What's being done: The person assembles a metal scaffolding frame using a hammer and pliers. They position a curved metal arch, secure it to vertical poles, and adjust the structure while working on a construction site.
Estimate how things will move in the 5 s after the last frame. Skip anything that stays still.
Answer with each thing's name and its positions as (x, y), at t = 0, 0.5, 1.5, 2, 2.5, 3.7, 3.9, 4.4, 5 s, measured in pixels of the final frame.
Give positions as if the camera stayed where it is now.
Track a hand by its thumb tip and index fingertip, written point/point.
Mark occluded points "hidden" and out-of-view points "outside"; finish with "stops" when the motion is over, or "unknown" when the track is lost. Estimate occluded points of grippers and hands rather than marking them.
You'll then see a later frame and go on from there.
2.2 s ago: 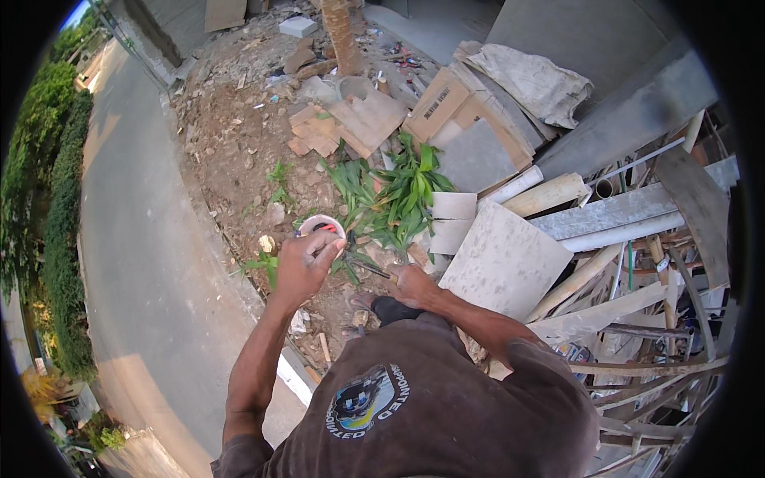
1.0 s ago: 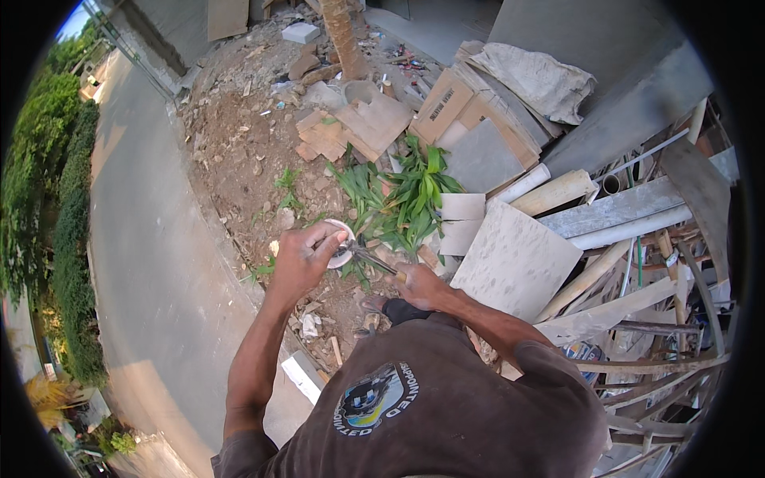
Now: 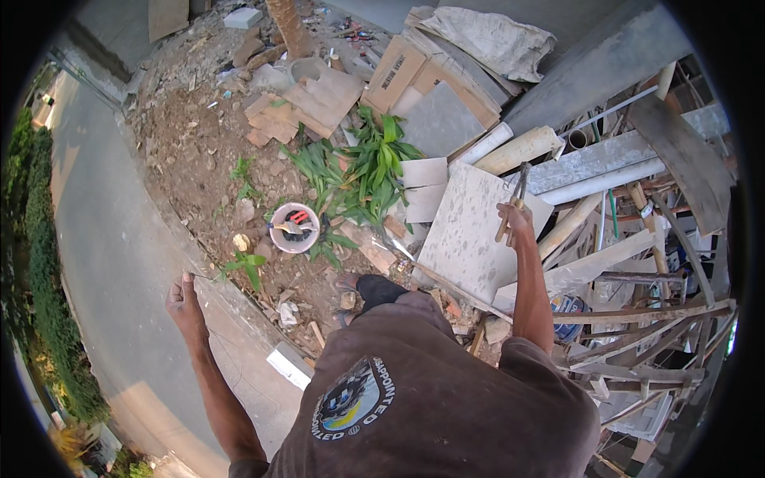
steel pincer pliers with yellow handles: (516, 201) (530, 186) (274, 361) (269, 440) outside outside outside outside outside
thin tie wire: (206, 278) (186, 298) (305, 387) (324, 465) outside hidden hidden hidden hidden
left hand: (186, 274)/(195, 284) (166, 289)/(178, 290) (309, 400)/(318, 391) outside outside outside/(442, 476) (449, 464)/(450, 457) outside/(422, 470) outside
right hand: (507, 203)/(504, 203) (522, 177)/(517, 180) (300, 382)/(300, 371) (289, 446)/(286, 437) outside outside outside outside outside

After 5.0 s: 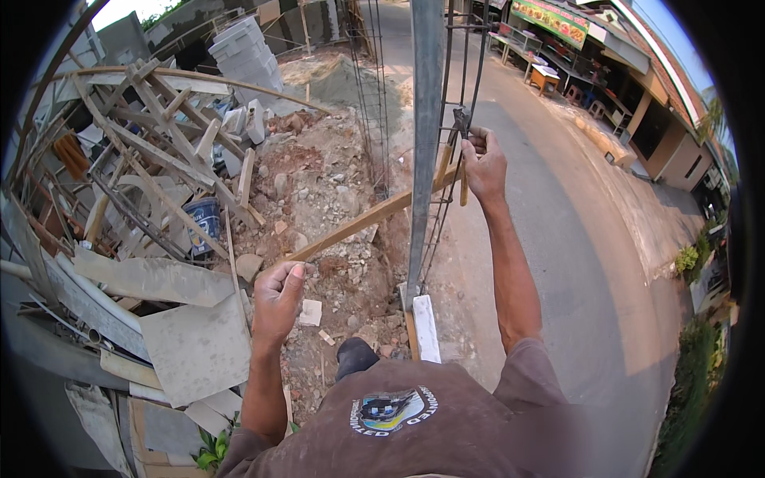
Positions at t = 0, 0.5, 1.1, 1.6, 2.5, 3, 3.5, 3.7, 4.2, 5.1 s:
steel pincer pliers with yellow handles: (458, 143) (457, 149) (457, 149) (457, 149) (457, 149) (457, 149) (457, 149) (457, 149) (456, 138) outside
thin tie wire: hidden (354, 227) (427, 246) (410, 264) (429, 251) (441, 240) (416, 210) (427, 141) (272, 73) hidden
left hand: (301, 266)/(312, 272) (311, 243)/(313, 243) (362, 271)/(367, 254) (349, 245)/(362, 229) (368, 212)/(392, 197) (352, 198)/(370, 184) (308, 190)/(320, 176) (239, 157)/(253, 157) (209, 87)/(213, 69) outside
right hand: (468, 140)/(473, 131) (425, 232)/(410, 217) (464, 242)/(463, 235) (470, 272)/(472, 272) (476, 283)/(475, 289) (492, 260)/(488, 275) (502, 246)/(495, 250) (537, 184)/(525, 182) (449, 153)/(452, 154) outside

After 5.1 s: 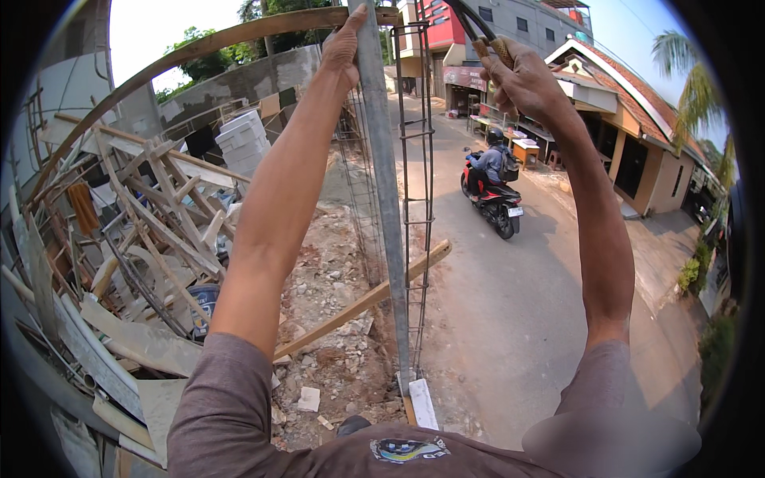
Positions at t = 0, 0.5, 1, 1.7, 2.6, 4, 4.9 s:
steel pincer pliers with yellow handles: (480, 33) hidden hidden hidden hidden hidden (339, 339)
right hand: (485, 50)/(490, 53) outside outside outside outside (463, 3)/(481, 13) (349, 353)/(343, 339)

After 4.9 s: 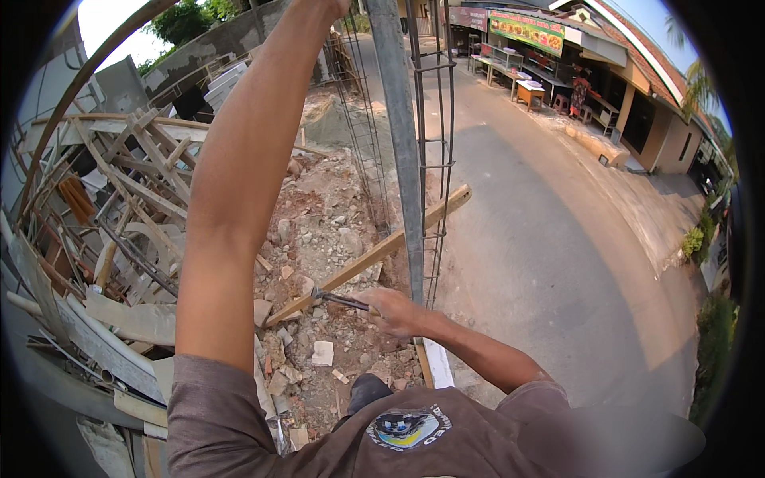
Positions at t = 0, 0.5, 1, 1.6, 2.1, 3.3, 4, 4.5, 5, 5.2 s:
steel pincer pliers with yellow handles: (349, 302) (468, 122) (431, 179) (435, 193) stops
thin tie wire: hidden hidden (339, 44) (429, 73) (474, 19) (414, 45) (397, 40) hidden hidden hidden
left hand: outside outside outside/(327, 5) (405, 54)/(368, 58) outside outside outside outside stops
right hand: (362, 317)/(354, 301) (451, 125)/(454, 117) (432, 177)/(440, 170) (472, 100)/(468, 82) (505, 96)/(500, 85) (461, 97)/(453, 86) (440, 57)/(434, 46) outside stops

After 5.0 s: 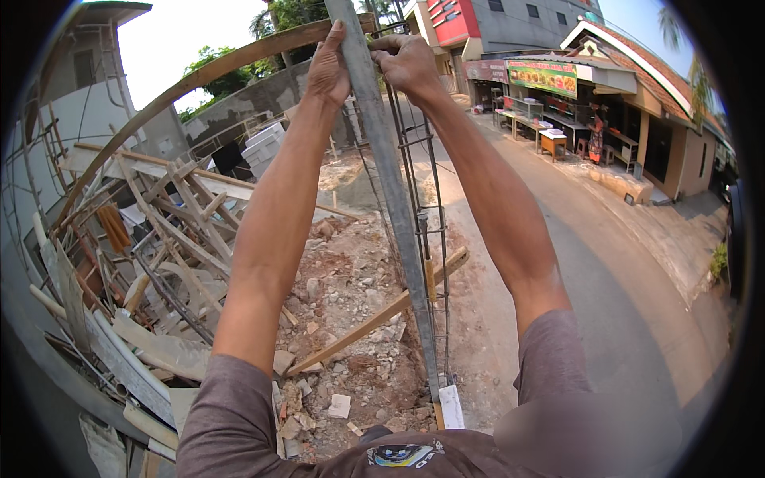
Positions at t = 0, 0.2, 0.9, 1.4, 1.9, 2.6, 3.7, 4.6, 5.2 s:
thin tie wire: hidden hidden hidden (385, 22) (395, 31) (395, 56) (430, 43) (383, 24) (352, 14)
left hand: (339, 24)/(352, 25) (341, 23)/(355, 24) (347, 23)/(353, 20) (350, 23)/(358, 27) (350, 23)/(360, 28) (344, 24)/(363, 28) (346, 21)/(335, 33) (372, 18)/(362, 21) (345, 4)/(342, 16)
right hand: (372, 52)/(372, 45) (371, 47)/(372, 44) outside (371, 16)/(375, 11) (376, 29)/(370, 19) (373, 34)/(373, 40) (385, 21)/(382, 31) (389, 26)/(393, 38) (355, 36)/(384, 13)

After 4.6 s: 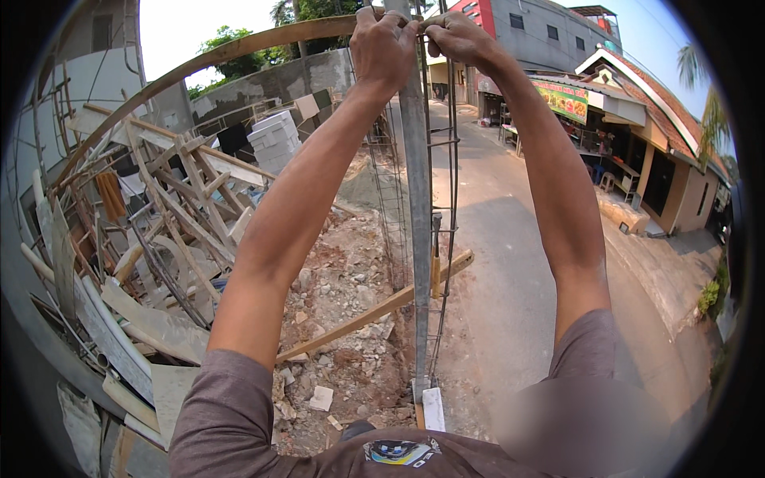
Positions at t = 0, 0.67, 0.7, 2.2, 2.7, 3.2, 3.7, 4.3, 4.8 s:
thin tie wire: (423, 29) (397, 14) (395, 13) (389, 34) (407, 37) (400, 44) (405, 36) (412, 31) (404, 38)
left hand: (418, 22)/(406, 23) (394, 4)/(386, 14) (391, 3)/(386, 15) (368, 40)/(357, 27) (407, 29)/(411, 25) (397, 39)/(398, 44) (392, 27)/(394, 34) (383, 18)/(389, 26) (393, 28)/(396, 32)
right hand: (427, 31)/(428, 43) (397, 35)/(426, 19) (394, 36)/(423, 17) (391, 51)/(393, 12) (396, 51)/(402, 12) (397, 52)/(428, 32) (402, 42)/(425, 33) (421, 25)/(417, 27) (403, 30)/(402, 28)

